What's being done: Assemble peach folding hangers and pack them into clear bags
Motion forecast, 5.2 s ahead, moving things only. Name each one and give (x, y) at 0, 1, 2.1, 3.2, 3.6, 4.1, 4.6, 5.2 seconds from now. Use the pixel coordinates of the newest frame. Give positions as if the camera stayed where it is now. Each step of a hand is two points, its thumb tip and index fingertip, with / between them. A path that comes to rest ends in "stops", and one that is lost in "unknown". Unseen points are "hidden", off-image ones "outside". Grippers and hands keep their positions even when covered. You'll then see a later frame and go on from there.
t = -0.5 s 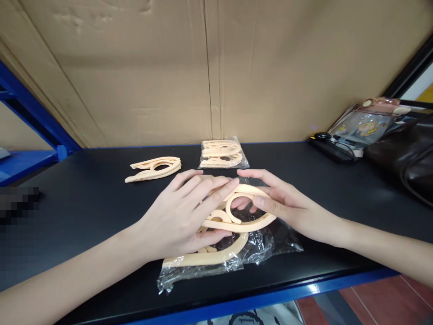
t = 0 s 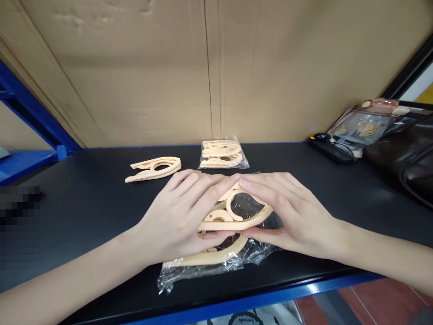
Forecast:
peach folding hanger: (233, 208) (293, 184) (231, 200) (211, 210) (211, 211) (211, 211) (211, 206) (210, 203)
left hand: (232, 222)/(238, 182) (190, 184)/(197, 183) (200, 192)/(205, 194) (204, 197)/(218, 193) (201, 194)/(220, 193) (202, 190)/(217, 191) (198, 190)/(208, 189) (199, 191)/(204, 191)
right hand: (246, 231)/(237, 183) (304, 191)/(273, 153) (249, 218)/(237, 162) (251, 210)/(240, 164) (254, 192)/(266, 196) (251, 225)/(225, 206) (241, 211)/(233, 202) (239, 213)/(236, 202)

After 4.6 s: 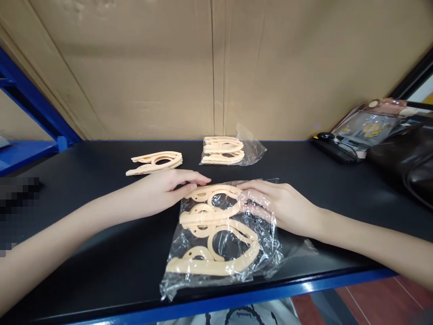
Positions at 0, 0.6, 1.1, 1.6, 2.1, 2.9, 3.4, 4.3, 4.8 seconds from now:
peach folding hanger: (214, 202) (213, 199) (213, 199) (215, 190) stops
peach folding hanger: (157, 161) (157, 161) (157, 161) (157, 161) (157, 161) (165, 155) (230, 181) (300, 166) (288, 183)
clear plastic bag of peach hangers: (225, 235) (221, 232) (222, 233) (224, 217) stops
left hand: (201, 186)/(210, 185) (201, 186)/(206, 187) (213, 208)/(222, 186) (212, 205)/(222, 180) (177, 164)/(176, 140) (173, 165)/(167, 143) (227, 206)/(229, 151) (206, 180)/(212, 161) (207, 185)/(212, 174)
right hand: (244, 208)/(236, 199) (241, 210)/(238, 199) (241, 209)/(232, 190) (262, 180)/(268, 186) (270, 174)/(265, 172) (268, 177)/(262, 175) (251, 210)/(250, 170) (296, 179)/(282, 146) (294, 190)/(275, 176)

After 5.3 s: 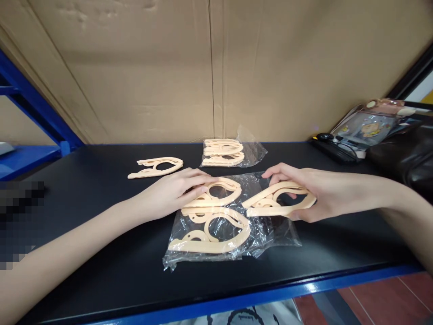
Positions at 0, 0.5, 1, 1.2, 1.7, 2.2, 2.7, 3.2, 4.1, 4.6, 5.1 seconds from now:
peach folding hanger: (281, 200) (255, 215) (256, 219) (257, 221) (251, 226) (259, 227) (256, 216) (252, 221) (243, 222) (239, 227) (235, 232)
left hand: (208, 189)/(220, 182) (209, 190)/(219, 182) (209, 189)/(220, 182) (210, 189)/(220, 182) (211, 189)/(221, 182) (211, 189)/(221, 181) (210, 189)/(221, 182) (210, 189)/(221, 182) (212, 190)/(221, 181) (218, 202)/(219, 180) (217, 204)/(219, 181)
right hand: (290, 215)/(264, 187) (267, 211)/(247, 186) (257, 225)/(238, 185) (256, 228)/(238, 187) (251, 240)/(234, 185) (252, 224)/(234, 197) (251, 229)/(248, 197) (256, 243)/(234, 191) (282, 241)/(242, 190) (282, 238)/(239, 191) (278, 244)/(237, 195)

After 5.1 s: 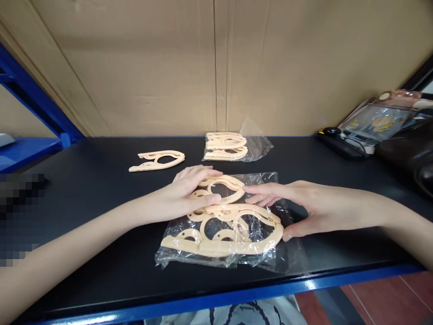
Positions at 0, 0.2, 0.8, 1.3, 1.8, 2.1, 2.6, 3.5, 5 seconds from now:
peach folding hanger: (216, 190) (220, 189) (220, 190) (220, 186) (221, 181) (221, 180) (220, 178) (220, 178) (216, 178)
peach folding hanger: (242, 229) (238, 229) (224, 229) (218, 228) (223, 217) (222, 215) (221, 209) (221, 208) (217, 215)
clear plastic bag of peach hangers: (227, 221) (228, 220) (228, 220) (227, 218) (233, 209) (233, 207) stops
left hand: (221, 199)/(222, 176) (225, 210)/(233, 176) (231, 237)/(243, 187) (182, 268)/(228, 184) (210, 246)/(228, 181) (221, 246)/(234, 181) (226, 240)/(230, 178) (225, 227)/(230, 173) (159, 168)/(155, 149)
right hand: (284, 241)/(242, 190) (279, 242)/(240, 183) (266, 240)/(237, 178) (260, 232)/(239, 174) (261, 218)/(243, 169) (257, 212)/(243, 169) (256, 210)/(242, 173) (252, 216)/(239, 170) (265, 206)/(240, 188)

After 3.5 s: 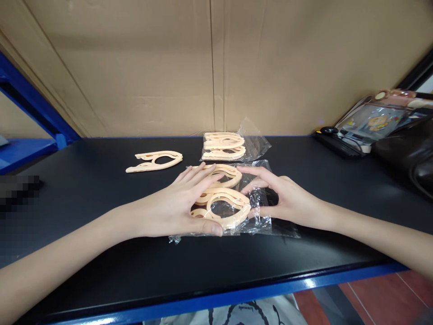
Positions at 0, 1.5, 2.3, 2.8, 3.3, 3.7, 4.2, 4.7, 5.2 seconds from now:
peach folding hanger: (218, 208) (213, 215) stops
peach folding hanger: (155, 161) (155, 160) (186, 147) (239, 188) (258, 170) (313, 152) (292, 184) (266, 186) (253, 188)
left hand: (221, 227)/(226, 172) (155, 168)/(152, 149) (182, 160)/(182, 127) (225, 204)/(235, 168) (225, 195)/(225, 150) (202, 170)/(201, 151) (201, 175)/(205, 166) stops
right hand: (249, 215)/(235, 169) (261, 204)/(236, 187) (272, 176)/(259, 163) (254, 213)/(246, 171) (266, 192)/(260, 145) (316, 165)/(298, 119) (303, 196)/(272, 160) (281, 201)/(258, 154) (268, 207)/(257, 142)

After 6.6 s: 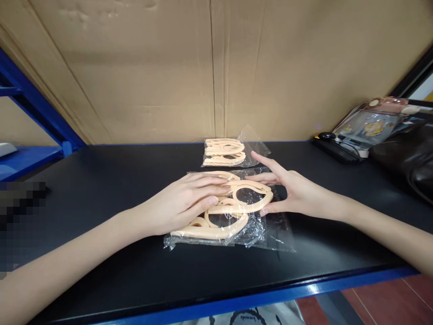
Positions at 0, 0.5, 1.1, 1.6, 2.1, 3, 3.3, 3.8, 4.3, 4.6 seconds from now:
peach folding hanger: (238, 197) (236, 198) (231, 197) (223, 197) (216, 198) hidden hidden hidden hidden hidden
clear plastic bag of peach hangers: (225, 211) (225, 211) (225, 211) (225, 211) (225, 211) (208, 234) (202, 242) (208, 232) (208, 236) (208, 236)
left hand: (218, 199)/(233, 192) (216, 192)/(233, 182) (217, 198)/(231, 186) stops
right hand: (261, 215)/(251, 152) (258, 215)/(245, 158) (260, 208)/(244, 165) (256, 197)/(249, 168) (262, 202)/(245, 172) (267, 172)/(261, 160) (261, 188)/(275, 204) (262, 182)/(270, 188) (265, 210)/(263, 214) (266, 217)/(257, 223)

